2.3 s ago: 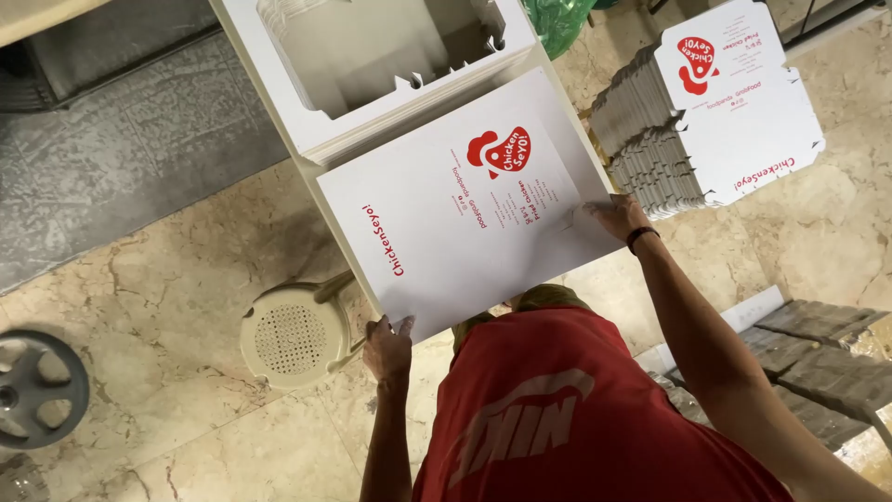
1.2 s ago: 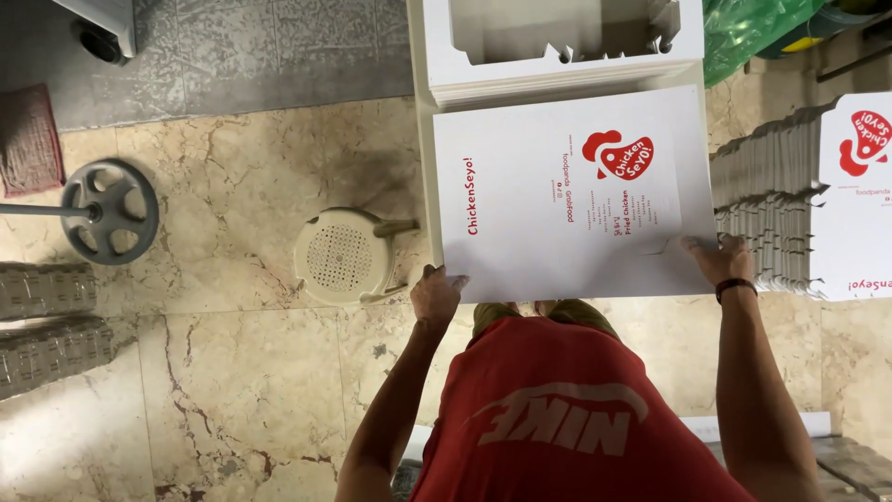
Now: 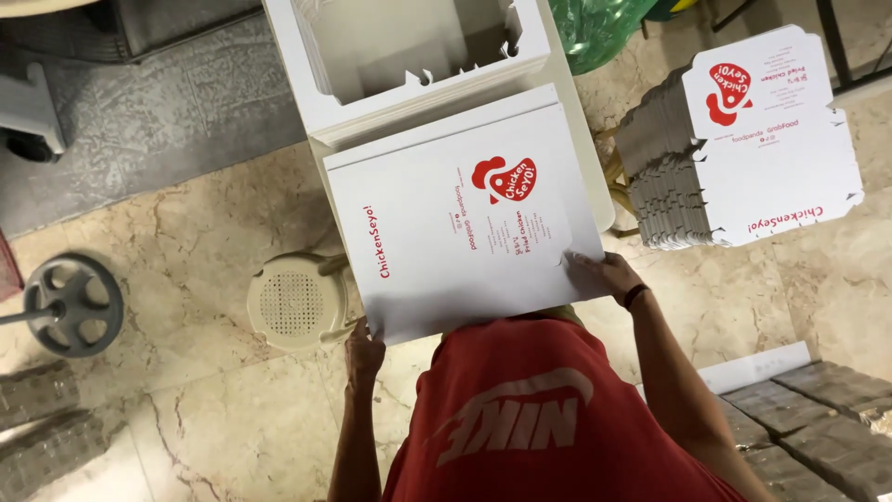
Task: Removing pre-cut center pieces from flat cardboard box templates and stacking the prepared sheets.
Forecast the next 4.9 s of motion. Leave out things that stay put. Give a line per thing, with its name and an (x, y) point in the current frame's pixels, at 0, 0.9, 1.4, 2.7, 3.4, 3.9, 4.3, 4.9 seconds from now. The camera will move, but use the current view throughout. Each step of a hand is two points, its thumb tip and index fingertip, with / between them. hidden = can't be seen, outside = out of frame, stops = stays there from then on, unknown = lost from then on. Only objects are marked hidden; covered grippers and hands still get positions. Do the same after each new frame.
white ChickenSeyo printed box blank: (467, 220) (465, 217) (475, 217) (470, 217) (464, 210) (468, 202) stops
left hand: (383, 329)/(371, 314) (374, 321)/(369, 310) (381, 319)/(361, 303) (355, 164)/(349, 160) (346, 165)/(345, 162) (340, 174)/(320, 161) (345, 175)/(322, 159) (351, 177)/(324, 161)
right hand: (574, 256)/(579, 255) (572, 243)/(588, 243) (630, 266)/(582, 241) (588, 248)/(605, 243) (580, 248)/(595, 238) (582, 246)/(600, 233) (579, 241)/(599, 234) (581, 242)/(593, 236)

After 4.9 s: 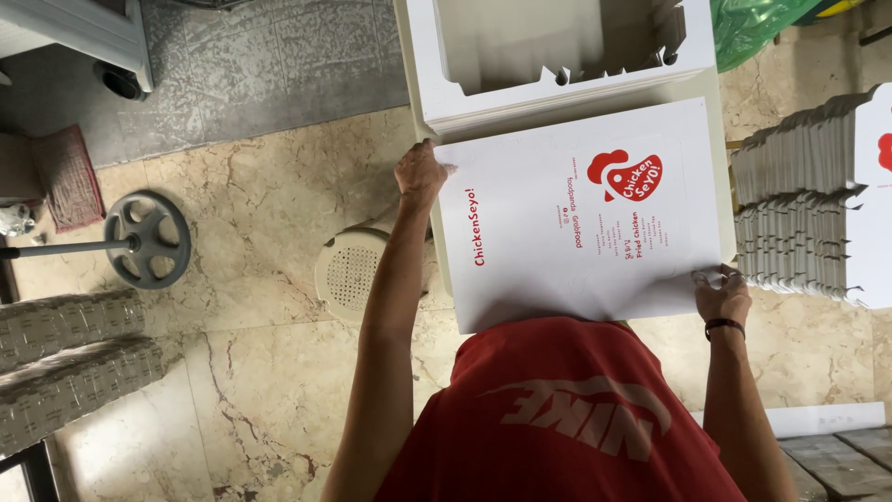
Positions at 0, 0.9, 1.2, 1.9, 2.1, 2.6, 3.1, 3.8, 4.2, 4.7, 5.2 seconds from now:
white ChickenSeyo printed box blank: (583, 219) (579, 217) (577, 216) (573, 221) (573, 220) (572, 219) (566, 220) (557, 249) (555, 244) (581, 244) (570, 244)
left hand: (459, 167)/(433, 147) (456, 169)/(432, 145) (452, 158)/(444, 146) (450, 158)/(446, 147) (449, 159)/(445, 148) (447, 157)/(442, 148) (448, 241)/(441, 219) (453, 299)/(432, 273) (434, 310)/(423, 295) (509, 305)/(480, 276) (650, 253)/(662, 195)
right hand: (696, 274)/(709, 269) (696, 274)/(706, 272) (696, 278)/(715, 267) (697, 277)/(714, 268) (697, 277)/(713, 268) (694, 277)/(712, 268) (693, 276)/(713, 267) (692, 316)/(674, 329) (694, 308)/(671, 304) (689, 305)/(693, 309) (686, 304)/(691, 313)

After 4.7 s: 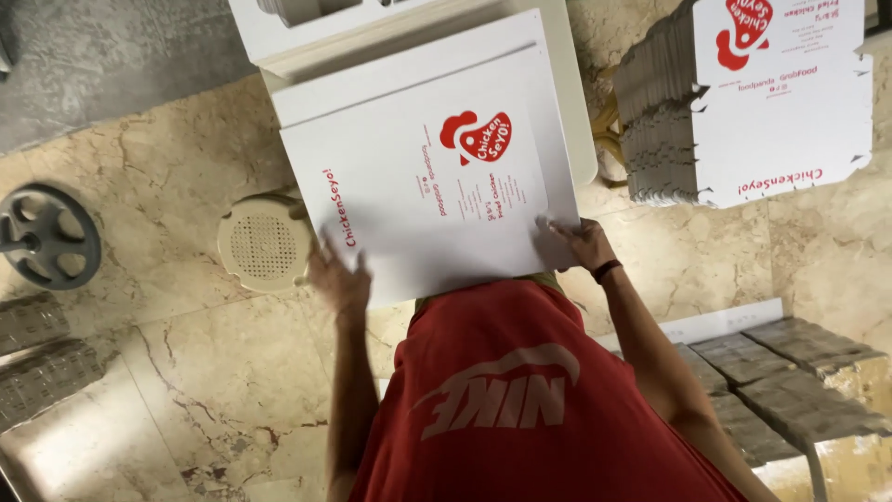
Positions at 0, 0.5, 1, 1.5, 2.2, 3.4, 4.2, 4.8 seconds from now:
left hand: (365, 250)/(321, 223) (504, 180)/(504, 117) (506, 180)/(514, 117) (489, 172)/(478, 121) (456, 192)/(457, 131) (459, 247)/(493, 191) (436, 220)/(480, 201) (434, 227)/(483, 197)
right hand: (546, 226)/(553, 231) (533, 225)/(542, 234) (521, 96)/(543, 106) (533, 83)/(536, 84) (591, 120)/(612, 113) (495, 268)/(496, 256) (496, 252)/(489, 246) (460, 246)/(467, 248)

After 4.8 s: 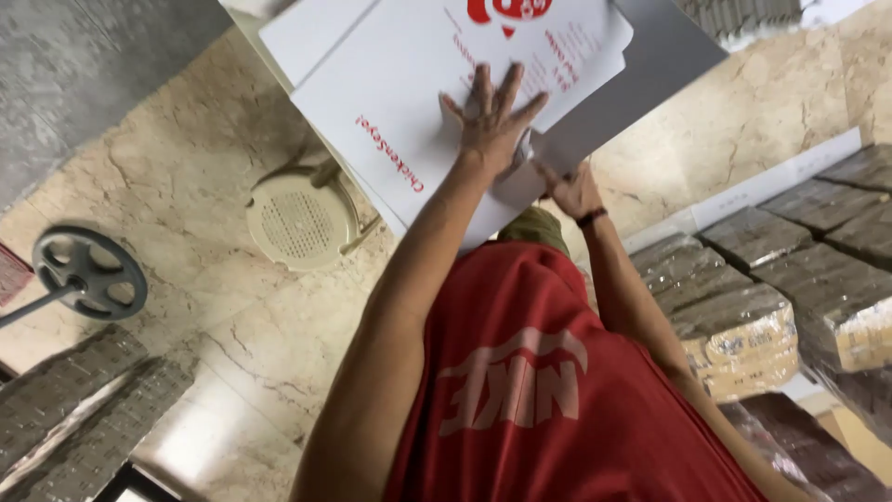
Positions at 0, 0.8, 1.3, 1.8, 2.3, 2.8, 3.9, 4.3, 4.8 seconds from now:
white ChickenSeyo printed box blank: (488, 86) (481, 83) (486, 90) (493, 97) (490, 104) (486, 79) (481, 117) (487, 112) (471, 97)
white cardboard border frame: (495, 86) (491, 87) (506, 95) (499, 99) (496, 112) (489, 80) (481, 117) (487, 112) (469, 88)
left hand: (493, 146)/(545, 92) (476, 187)/(507, 134) (448, 185)/(501, 149) (426, 196)/(474, 151) (412, 172)/(475, 138) (452, 34)/outside (503, 218)/(504, 219) (444, 218)/(446, 211) (506, 218)/(501, 238)
right hand: (534, 159)/(538, 160) (538, 157)/(539, 151) (530, 180)/(523, 177) (538, 182)/(530, 172) (461, 222)/(445, 221) (492, 199)/(488, 200) outside (637, 129)/(639, 130) (598, 3)/(612, 5)

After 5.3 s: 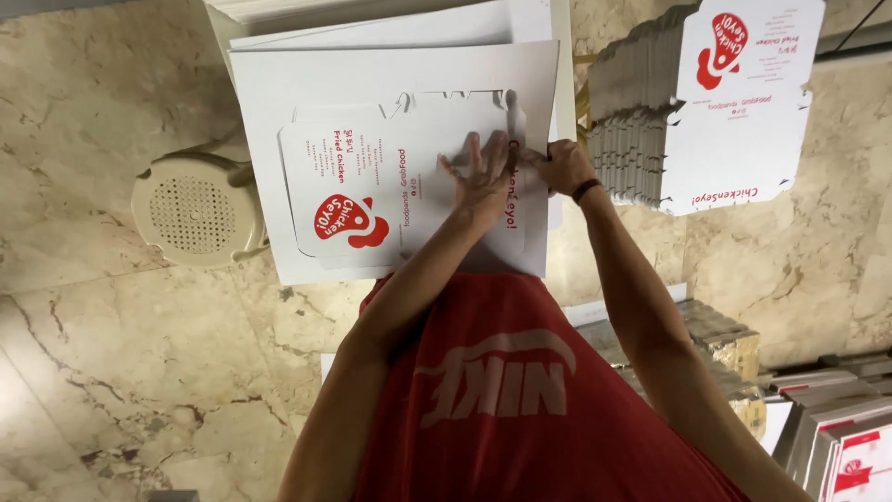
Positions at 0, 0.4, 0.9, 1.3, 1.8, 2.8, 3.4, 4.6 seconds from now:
white cardboard border frame: (399, 167) (403, 168) (407, 168) (412, 167) (417, 167) (404, 159) (408, 170) (415, 172)
left hand: (495, 190)/(514, 152) (490, 196)/(510, 157) (509, 246)/(516, 188) (508, 226)/(527, 170) (524, 243)/(524, 176) (495, 229)/(521, 179) (494, 237)/(518, 175) (446, 238)/(476, 199)
right hand: (524, 159)/(550, 171) (534, 162)/(540, 170) (524, 238)/(525, 240) (532, 229)/(568, 243) (541, 238)/(522, 239) (510, 239)/(520, 270) (513, 245)/(508, 251) (490, 247)/(479, 268)

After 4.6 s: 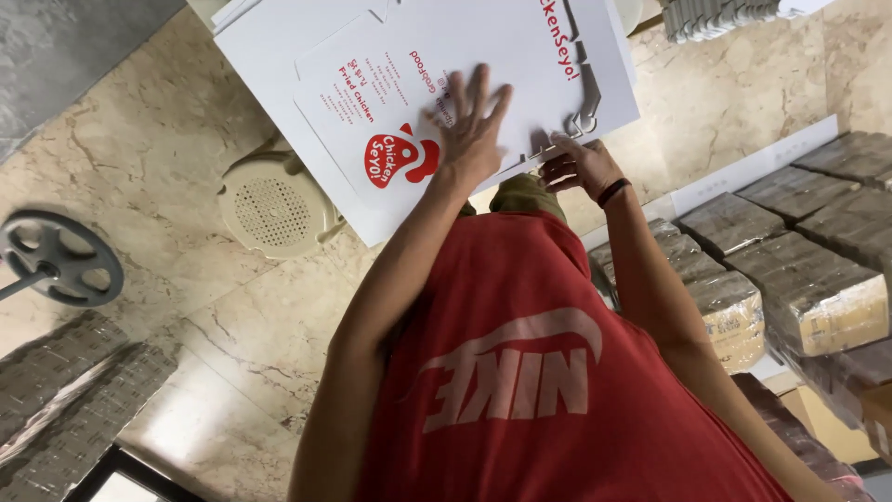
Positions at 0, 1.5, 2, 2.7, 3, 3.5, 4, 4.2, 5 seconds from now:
white cardboard border frame: (435, 84) (436, 67) (448, 75) outside outside outside outside outside outside
left hand: (493, 147)/(513, 89) (358, 193)/(299, 181) (356, 172)/(318, 177) (213, 32)/(153, 46) outside outside outside outside outside
right hand: (546, 139)/(540, 168) (578, 55)/(609, 29) (558, 13)/outside outside outside outside outside outside outside

